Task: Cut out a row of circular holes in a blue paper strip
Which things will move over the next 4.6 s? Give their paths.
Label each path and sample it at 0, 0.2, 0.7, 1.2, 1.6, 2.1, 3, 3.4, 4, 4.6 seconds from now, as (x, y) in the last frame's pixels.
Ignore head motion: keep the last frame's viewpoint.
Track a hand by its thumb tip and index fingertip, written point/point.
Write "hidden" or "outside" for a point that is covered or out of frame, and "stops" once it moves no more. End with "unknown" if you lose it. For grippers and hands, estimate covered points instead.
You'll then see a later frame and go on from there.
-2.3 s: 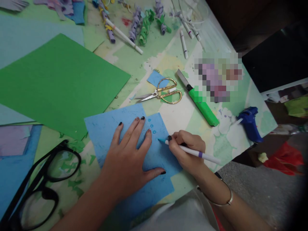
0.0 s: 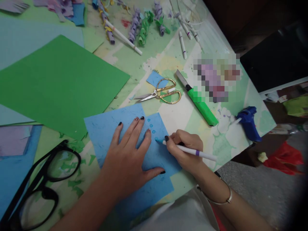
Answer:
white marker with blue tip and purple band: (186, 150) (186, 149) (186, 150) (189, 150) (185, 149) (188, 150) (191, 167) (190, 165) (189, 165) (191, 167)
right hand: (167, 138)/(179, 151) (167, 138)/(182, 150) (168, 139)/(180, 152) (170, 139)/(186, 150) (166, 138)/(179, 150) (169, 138)/(184, 150) (170, 154)/(178, 162) (171, 151)/(179, 166) (170, 150)/(177, 166) (172, 150)/(181, 168)

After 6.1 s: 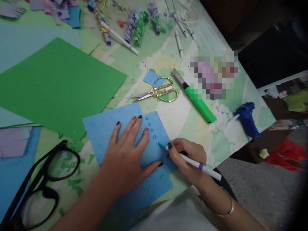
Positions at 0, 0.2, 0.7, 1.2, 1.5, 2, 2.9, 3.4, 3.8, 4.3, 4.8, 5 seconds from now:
white marker with blue tip and purple band: (190, 160) (187, 161) (189, 162) (187, 162) (188, 162) (187, 161) (186, 161) (190, 160) (193, 161) (193, 169) stops
right hand: (171, 145)/(181, 161) (168, 147)/(178, 162) (170, 146)/(183, 162) (168, 146)/(181, 162) (169, 147)/(181, 163) (168, 146)/(177, 160) (167, 145)/(175, 161) (170, 146)/(183, 162) (171, 149)/(177, 154) (176, 156)/(183, 171) (174, 155)/(179, 171) (174, 156)/(179, 172)

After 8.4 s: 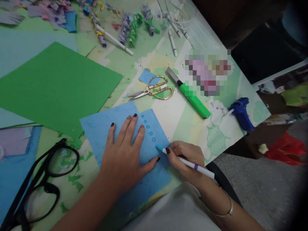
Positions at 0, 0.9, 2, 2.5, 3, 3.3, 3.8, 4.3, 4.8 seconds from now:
white marker with blue tip and purple band: (185, 161) (186, 162) (186, 160) (187, 162) (191, 162) (194, 171) (193, 173) stops
right hand: (169, 149)/(176, 164) (171, 150)/(180, 167) (172, 148)/(178, 164) (172, 148)/(181, 165) (174, 149)/(183, 163) (176, 158)/(185, 170) (177, 159)/(183, 175) (178, 158)/(185, 178) (177, 159)/(181, 175)

